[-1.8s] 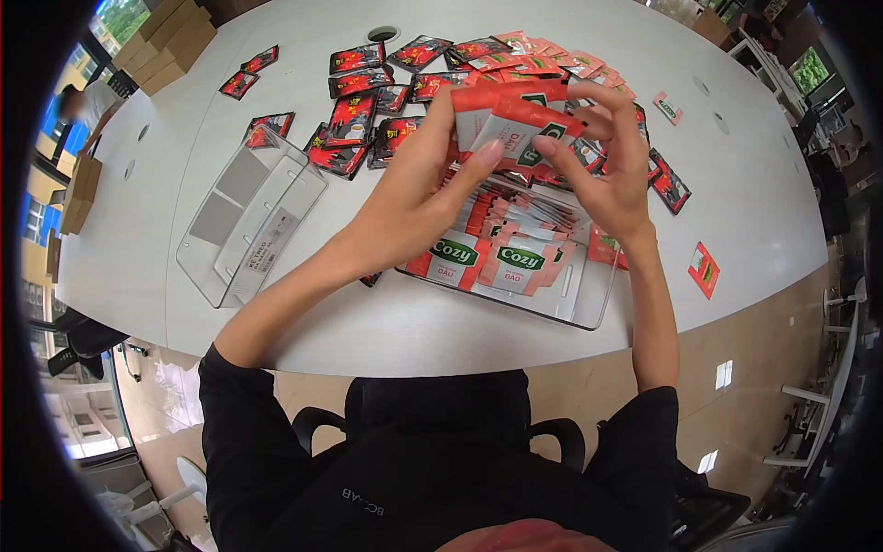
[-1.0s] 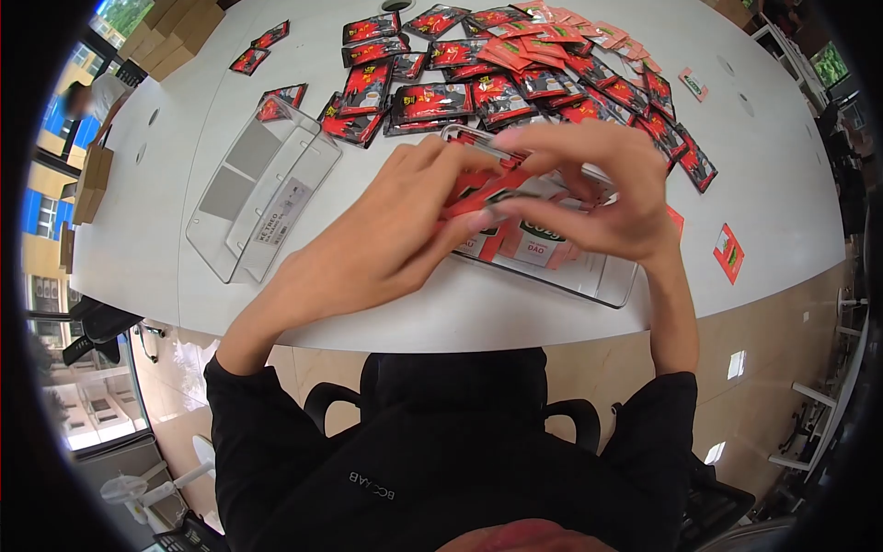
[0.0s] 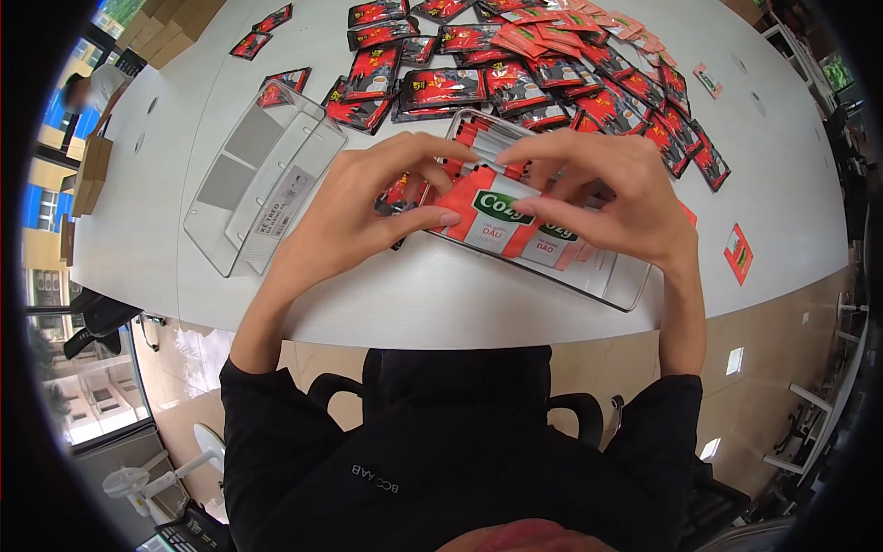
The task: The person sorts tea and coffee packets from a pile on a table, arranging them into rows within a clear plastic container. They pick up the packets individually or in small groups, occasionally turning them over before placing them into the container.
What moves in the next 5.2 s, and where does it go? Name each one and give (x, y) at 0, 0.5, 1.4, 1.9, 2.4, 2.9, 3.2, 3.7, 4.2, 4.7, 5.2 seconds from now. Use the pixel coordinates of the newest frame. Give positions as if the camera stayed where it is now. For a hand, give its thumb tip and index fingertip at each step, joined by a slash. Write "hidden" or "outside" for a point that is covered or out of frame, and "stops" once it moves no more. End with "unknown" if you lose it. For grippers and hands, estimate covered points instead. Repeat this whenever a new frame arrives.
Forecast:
stack of red Cozy tea packets: (491, 211) (478, 219) (464, 221) stops
bunch of red Cozy tea packets: (535, 39) (535, 39) (535, 39) (535, 39) (535, 39) (547, 30) (527, 14) (578, 49) (546, 13) (568, 18) (604, 63)
left hand: (452, 219)/(462, 161) (440, 210)/(440, 188) (445, 212)/(439, 185) (412, 120)/(400, 94) (506, 64)/(528, 9) (526, 54)/(548, 32) (522, 20)/(513, 8) (566, 33)/(545, 25) outside/(519, 8) (549, 18)/(518, 22) (594, 91)/(561, 36)
right hand: (528, 205)/(503, 153) (519, 224)/(492, 165) (558, 146)/(554, 111) (627, 90)/(623, 77) (624, 89)/(620, 75) (634, 90)/(630, 78) (632, 88)/(629, 71) (594, 100)/(632, 28) (679, 56)/(694, 32) (636, 82)/(644, 39) (627, 78)/(681, 37)

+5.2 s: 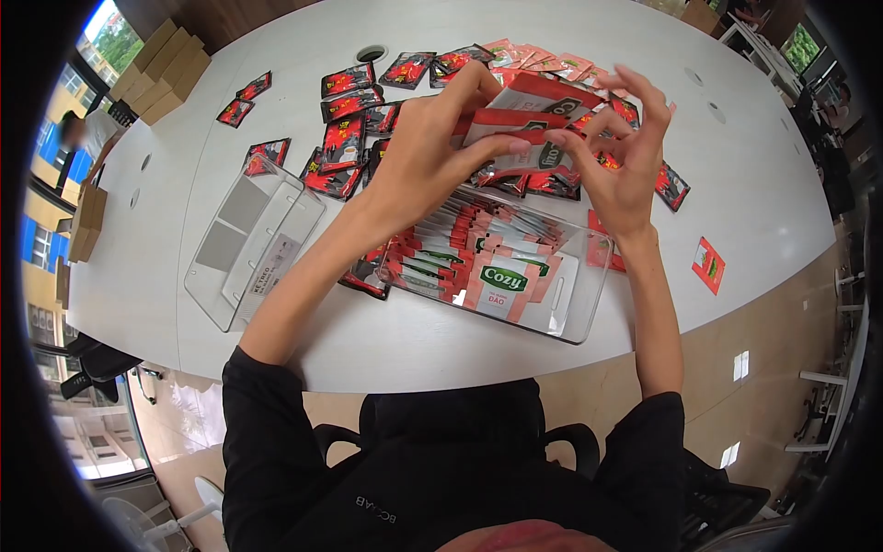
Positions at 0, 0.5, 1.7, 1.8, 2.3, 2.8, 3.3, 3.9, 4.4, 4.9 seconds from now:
bunch of red Cozy tea packets: (527, 121) (465, 100) (494, 147) (495, 147) (502, 148) (534, 144) (549, 163) (655, 95) (652, 91) (602, 106)
left hand: (526, 146)/(492, 101) (458, 102)/(435, 80) (472, 122)/(481, 119) (483, 146)/(484, 124) (501, 183)/(491, 136) (498, 172)/(494, 126) (521, 192)/(491, 157) (470, 111)/(461, 83) (464, 139)/(466, 113) (463, 115)/(456, 104)
right hand: (558, 128)/(602, 77) (540, 138)/(546, 77) (498, 172)/(522, 150) (500, 172)/(525, 150) (504, 176)/(521, 146) (536, 170)/(543, 126) (540, 182)/(546, 139) (648, 104)/(640, 93) (646, 91)/(642, 86) (587, 111)/(621, 98)

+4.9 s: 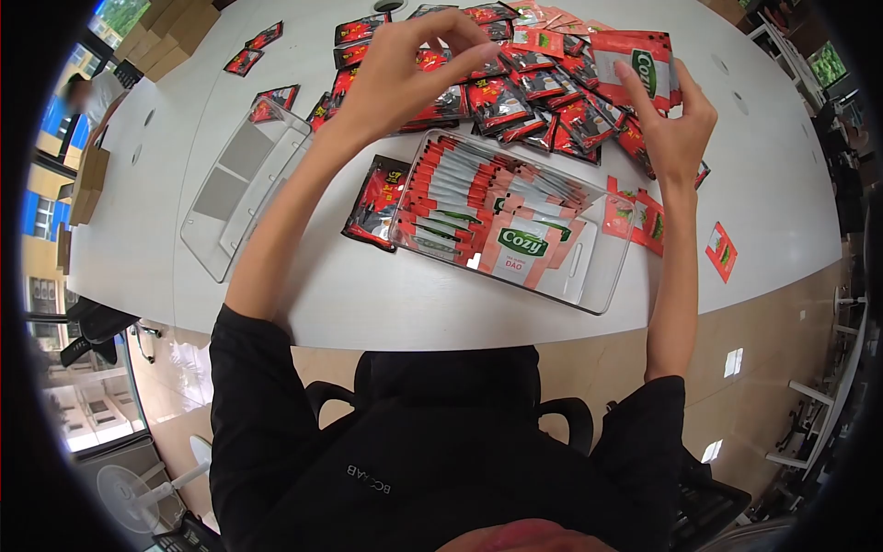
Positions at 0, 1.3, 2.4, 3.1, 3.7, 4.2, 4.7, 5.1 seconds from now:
bunch of red Cozy tea packets: (632, 69) (386, 132) (377, 176) (373, 168) (350, 139) (362, 147) (348, 153) (377, 323)
red Cozy tea packet: hidden (520, 168) (436, 234) hidden hidden hidden hidden hidden
red Cozy tea packet: hidden hidden hidden (451, 187) (433, 239) (420, 237) (409, 243) (409, 243)
left hand: (486, 60)/(479, 49) (383, 174)/(365, 123) (380, 210)/(322, 167) (371, 203)/(368, 133) (340, 155)/(345, 133) (350, 162)/(359, 142) (336, 169)/(333, 140) (397, 323)/(374, 305)
right hand: (616, 71)/(650, 65) (495, 204)/(530, 133) (451, 222)/(452, 160) (482, 203)/(465, 133) (475, 234)/(469, 216) (457, 238)/(453, 228) (514, 272)/(522, 259) (433, 321)/(417, 307)

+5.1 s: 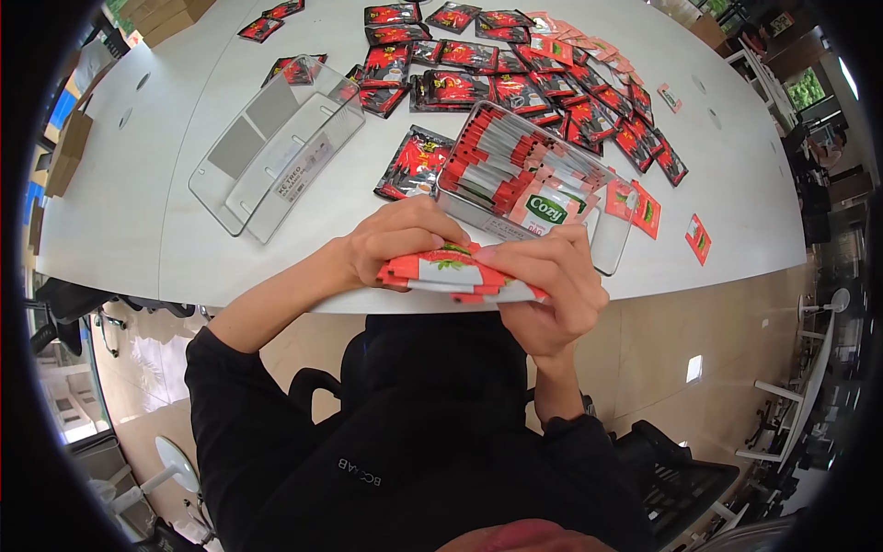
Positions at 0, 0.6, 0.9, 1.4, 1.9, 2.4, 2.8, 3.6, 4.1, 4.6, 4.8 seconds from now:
bunch of red Cozy tea packets: (435, 270) (410, 130) (412, 129) (413, 131) (414, 133) (414, 134) (411, 133) (407, 126) stops
red Cozy tea packet: (497, 286) (523, 179) (542, 128) (497, 163) (498, 159) (609, 195) (686, 217) (531, 232) (646, 195) (614, 198) (612, 193)
left hand: (448, 274)/(442, 247) (403, 124)/(412, 122) (404, 124)/(418, 120) unknown
right hand: (491, 267)/(497, 241) (546, 190)/(556, 166) (568, 146)/(572, 125) (517, 161)/(517, 156) (511, 163)/(513, 154) (630, 180)/(636, 157) (701, 220)/(700, 205) (547, 197)/(536, 191) (674, 200)/(677, 194) (617, 189)/(627, 188) (626, 199)/(636, 190)

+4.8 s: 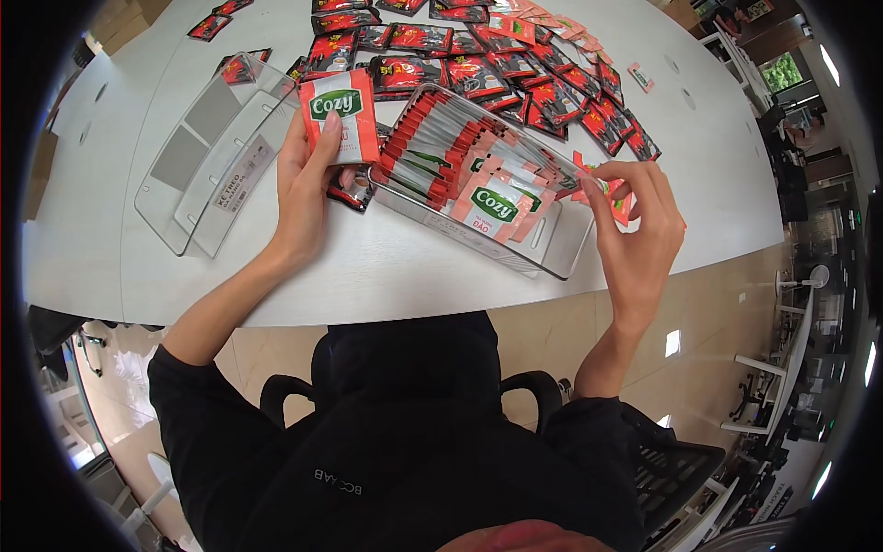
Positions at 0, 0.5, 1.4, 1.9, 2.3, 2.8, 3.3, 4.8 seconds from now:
bunch of red Cozy tea packets: (339, 119) (338, 117) (328, 100) (345, 109) (340, 111) (343, 114) (345, 115) (370, 132)
bunch of pink Cozy tea packets: (585, 43) (585, 43) (585, 43) (585, 43) (585, 43) (572, 31) (599, 83) (606, 59)
left hand: (330, 108)/(347, 108) (329, 108)/(344, 104) (320, 96)/(327, 90) (340, 103)/(338, 96) (336, 107)/(332, 102) (339, 106)/(335, 103) (339, 106)/(334, 102) (344, 106)/(344, 88)
right hand: (592, 187)/(603, 178) (584, 182)/(584, 163) (637, 107)/(643, 96) (602, 95)/(606, 79) (581, 54)/(589, 28) (577, 51)/(573, 40) (599, 99)/(616, 95) (607, 66)/(611, 57)

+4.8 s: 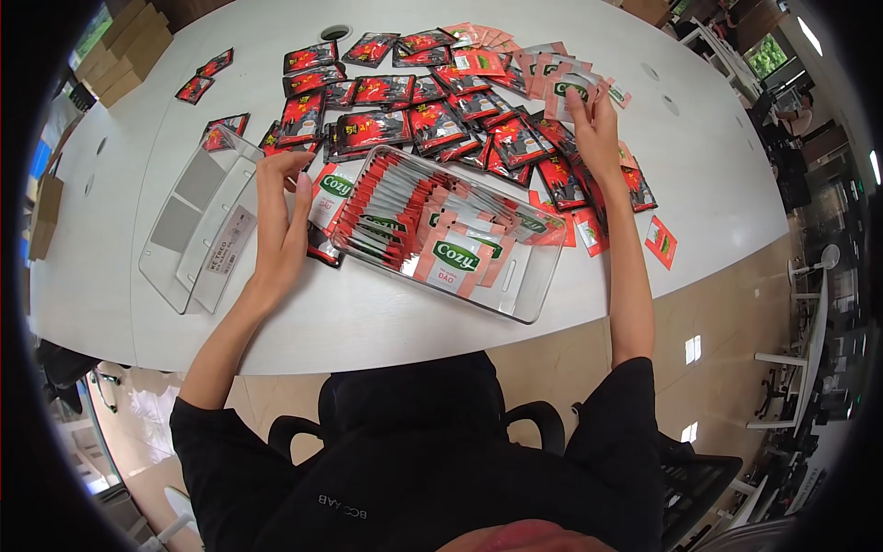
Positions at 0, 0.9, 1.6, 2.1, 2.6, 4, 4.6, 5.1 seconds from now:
bunch of pink Cozy tea packets: (566, 83) (550, 101) (463, 259) (447, 279) (453, 284) (444, 276) (451, 266) (463, 260)
left hand: (305, 176)/(307, 156) (306, 178)/(314, 175) (301, 181)/(307, 176) (307, 190)/(312, 200) (310, 192)/(317, 201) (317, 197)/(318, 198) stops
right hand: (566, 91)/(571, 80) (548, 106)/(554, 81) (474, 259)/(500, 216) (462, 286)/(465, 253) (473, 273)/(489, 234) (479, 284)/(482, 263) (488, 267)/(484, 252) (514, 248)/(505, 228)

